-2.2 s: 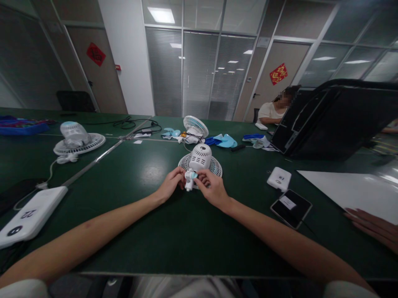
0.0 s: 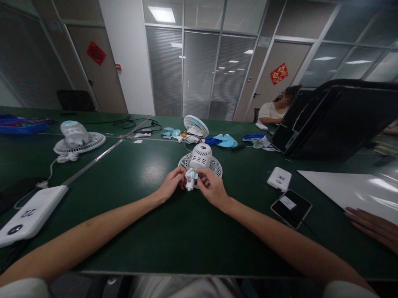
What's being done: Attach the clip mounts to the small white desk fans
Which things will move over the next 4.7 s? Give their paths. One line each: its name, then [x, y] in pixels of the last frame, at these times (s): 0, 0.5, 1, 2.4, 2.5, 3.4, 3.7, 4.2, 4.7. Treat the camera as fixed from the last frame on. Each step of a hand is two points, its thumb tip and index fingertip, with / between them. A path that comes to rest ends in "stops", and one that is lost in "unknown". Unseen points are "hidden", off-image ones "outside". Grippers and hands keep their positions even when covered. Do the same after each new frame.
small white desk fan: [201, 164] [201, 164] [201, 164] [201, 164] [200, 164] [130, 141] [125, 141] stops
light blue screw knob: [195, 175] [195, 175] [195, 175] [189, 175] [183, 170] [117, 148] [113, 147] hidden hidden
left hand: [185, 177]/[186, 177] [186, 177]/[186, 177] [185, 177]/[186, 177] [190, 182]/[193, 172] [187, 175]/[189, 168] [123, 149]/[115, 145] [118, 148]/[112, 143] [124, 149]/[124, 143] [123, 150]/[125, 142]
right hand: [199, 180]/[196, 174] [198, 180]/[197, 176] [197, 180]/[197, 177] [201, 179]/[200, 180] [200, 179]/[199, 181] [198, 181]/[197, 183] stops

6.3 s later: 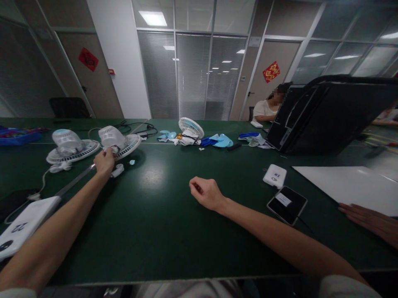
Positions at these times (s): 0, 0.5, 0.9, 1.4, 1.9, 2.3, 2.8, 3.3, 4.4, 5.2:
small white desk fan: hidden [164, 143] [192, 169] [193, 174] [193, 174] [192, 174] [190, 165] stops
white plastic clip mount: [118, 171] [118, 171] [118, 171] [118, 171] hidden hidden hidden [178, 198] [177, 182] [178, 182]
right hand: [192, 187]/[190, 188] [198, 178]/[197, 164] [208, 170]/[204, 159] [204, 170]/[202, 160] [204, 169]/[202, 160] [203, 169]/[201, 160] [201, 161]/[199, 154] [201, 164]/[202, 154] [202, 203]/[198, 197] [203, 193]/[197, 188]

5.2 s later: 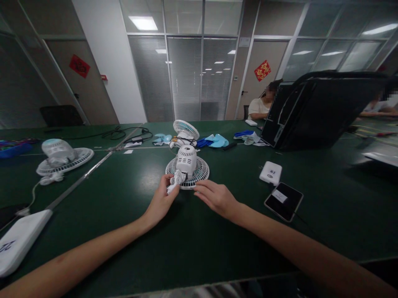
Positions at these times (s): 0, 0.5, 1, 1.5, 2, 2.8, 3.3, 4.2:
white plastic clip mount: [173, 186] [175, 182] [179, 179] stops
right hand: [199, 196]/[192, 191] [189, 182]/[185, 174] [190, 180]/[183, 172] [190, 181]/[183, 175] [189, 181]/[184, 176] [189, 180]/[184, 174] stops

